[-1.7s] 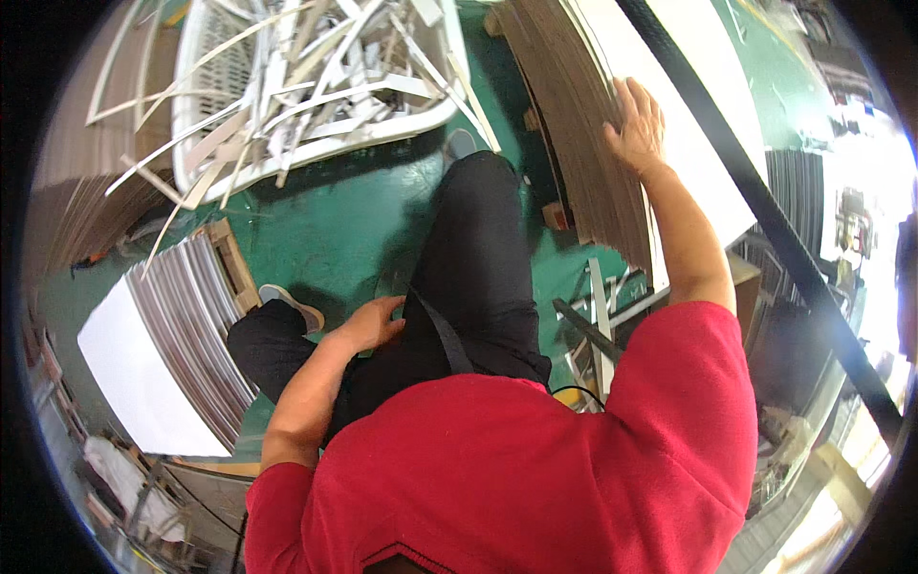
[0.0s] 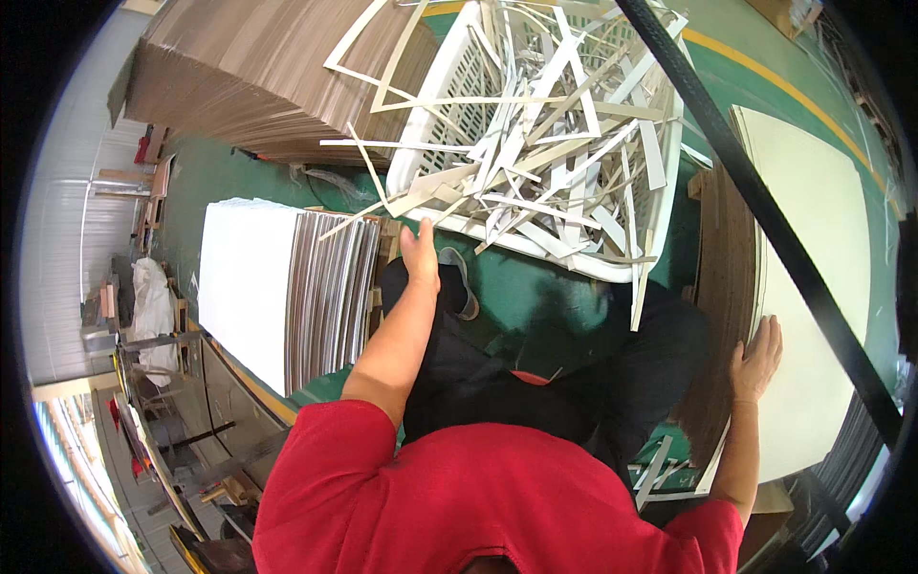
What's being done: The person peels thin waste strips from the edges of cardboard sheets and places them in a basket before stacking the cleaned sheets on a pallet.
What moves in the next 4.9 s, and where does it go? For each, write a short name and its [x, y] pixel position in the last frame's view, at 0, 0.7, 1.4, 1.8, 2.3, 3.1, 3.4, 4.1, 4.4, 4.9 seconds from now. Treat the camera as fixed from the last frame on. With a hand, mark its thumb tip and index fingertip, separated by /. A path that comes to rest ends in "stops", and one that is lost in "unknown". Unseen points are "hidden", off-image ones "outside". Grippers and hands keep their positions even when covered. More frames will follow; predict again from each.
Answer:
large cardboard sheet: [810, 287] [810, 287] [810, 287] [810, 287] [810, 287] [810, 287] [801, 364] [806, 363] [813, 340] [816, 294]
thin cardboard waste strip: hidden hidden hidden hidden hidden [701, 470] [713, 488] [722, 472] [753, 453] [798, 421]
left hand: [422, 221]/[424, 222] [624, 192]/[628, 147] [609, 214]/[615, 198] [547, 199]/[542, 184] [559, 263]/[564, 245] [553, 289]/[561, 277] [550, 293]/[556, 281] [557, 301]/[563, 289] stops
right hand: [748, 347]/[768, 317] [743, 353]/[764, 321] [742, 351]/[763, 320] [741, 341]/[761, 315] [735, 441]/[750, 447] [701, 478]/[700, 482] [716, 488]/[712, 487] [733, 489]/[726, 491] [761, 475]/[756, 467] [800, 431]/[801, 427]

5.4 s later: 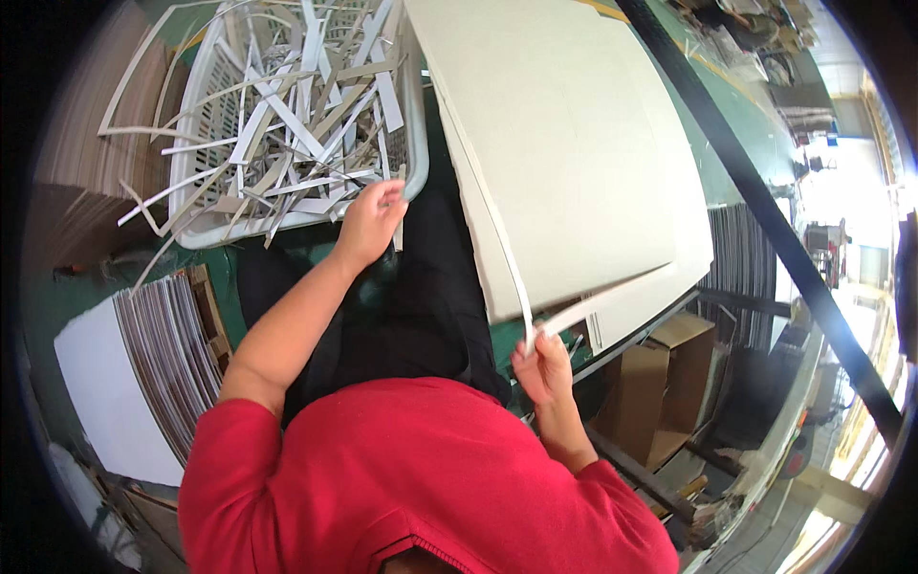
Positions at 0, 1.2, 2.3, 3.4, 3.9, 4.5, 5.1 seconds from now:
large cardboard sheet: [559, 151] [548, 150] [497, 168] [497, 176] [540, 177] [536, 184] [527, 175]
thin cardboard waste strip: [516, 287] [480, 236] [358, 244] [242, 179] [131, 77] [349, 68] [349, 68]
left hand: [402, 204]/[402, 185] [339, 122]/[349, 130] [264, 172]/[278, 161] [276, 209]/[273, 192] [159, 110]/[149, 102] [345, 149]/[329, 121] [346, 168]/[328, 145]
right hand: [538, 337]/[535, 328] [653, 339]/[648, 344] [660, 325]/[657, 322] [314, 247]/[293, 216] [425, 287]/[421, 270] [505, 258]/[517, 236] [507, 190]/[527, 174]

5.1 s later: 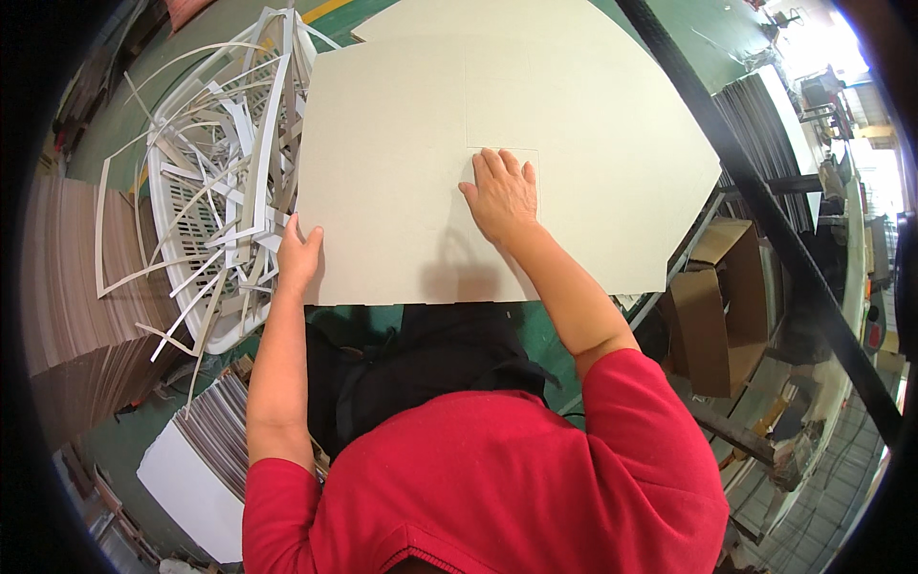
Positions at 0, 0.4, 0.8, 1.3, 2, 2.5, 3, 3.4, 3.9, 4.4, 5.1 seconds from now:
large cardboard sheet: [485, 158] [485, 159] [488, 163] [486, 168] [388, 133] [283, 158] [181, 229] [150, 355] [159, 451] hidden [233, 532]
left hand: [317, 230]/[294, 215] [304, 214]/[300, 216] [298, 221]/[303, 223] [290, 234]/[300, 230] [211, 279]/[222, 260] [190, 335]/[196, 315] [197, 433]/[194, 415] [240, 513]/[234, 499] [265, 562]/[260, 552] outside [308, 528]/[298, 515]
right hand: [468, 184]/[482, 157] [493, 185]/[505, 160] [645, 222]/[662, 221] [664, 223]/[674, 235] [666, 174]/[643, 170] [562, 100]/[537, 102] [413, 70]/[401, 84] [283, 117]/[281, 131] [212, 217]/[212, 204] [96, 441]/[90, 426] [258, 456]/[254, 464]

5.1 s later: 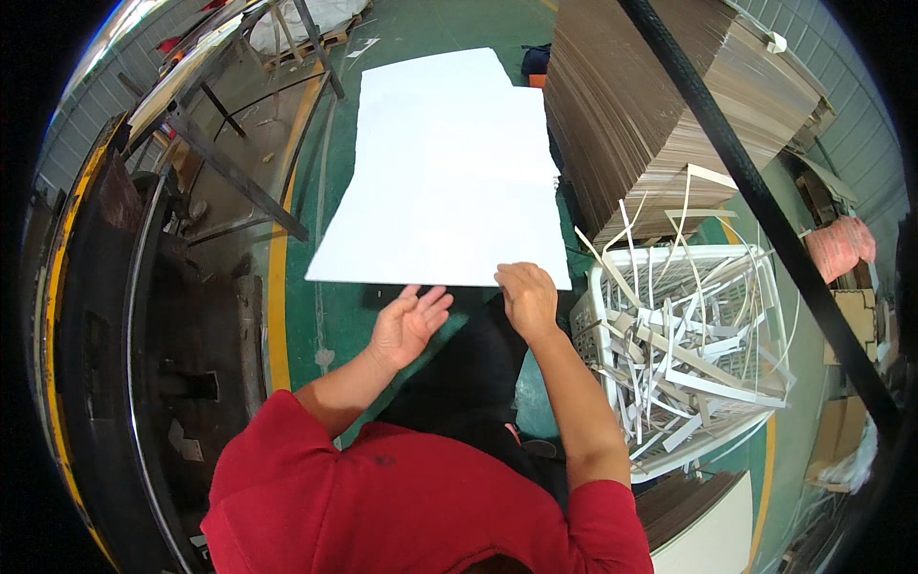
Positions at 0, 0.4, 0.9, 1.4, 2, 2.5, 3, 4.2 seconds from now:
large cardboard sheet: [445, 187] [445, 189] [458, 138] [472, 124] [478, 127] [488, 124] [481, 122] [568, 247]
left hand: [410, 289]/[424, 281] [449, 288]/[463, 291] [456, 222]/[466, 223] [457, 165]/[464, 170] [470, 176]/[478, 188] [550, 190]/[556, 175] [547, 187]/[554, 176] [539, 379]/[545, 377]
right hand: [508, 286]/[505, 278] [489, 338]/[485, 328] [472, 365]/[469, 355] [463, 362]/[461, 350] [463, 362]/[461, 349] [463, 359]/[459, 347] [470, 358]/[468, 344] outside

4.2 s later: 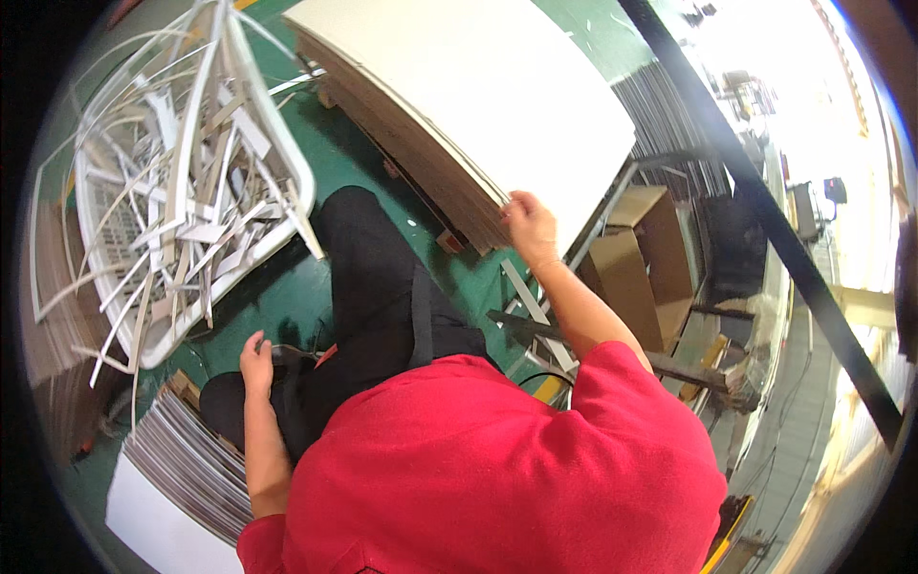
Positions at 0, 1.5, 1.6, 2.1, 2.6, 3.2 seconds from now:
large cardboard sheet: [488, 93] [454, 91] [443, 85] [355, 121] [319, 124] [307, 126]
thin cardboard waste strip: [495, 194] [503, 174] [449, 190] [295, 354] [137, 304] [96, 435]
left hand: [265, 342]/[261, 333] [260, 331]/[257, 325] [262, 323]/[259, 314] [304, 295]/[217, 260] [125, 308]/[133, 280] [88, 441]/[80, 426]
right hand: [509, 206]/[508, 200] [511, 157]/[508, 141] [450, 179]/[447, 146] [317, 483]/[295, 478] [314, 378]/[292, 361] [461, 179]/[472, 182]

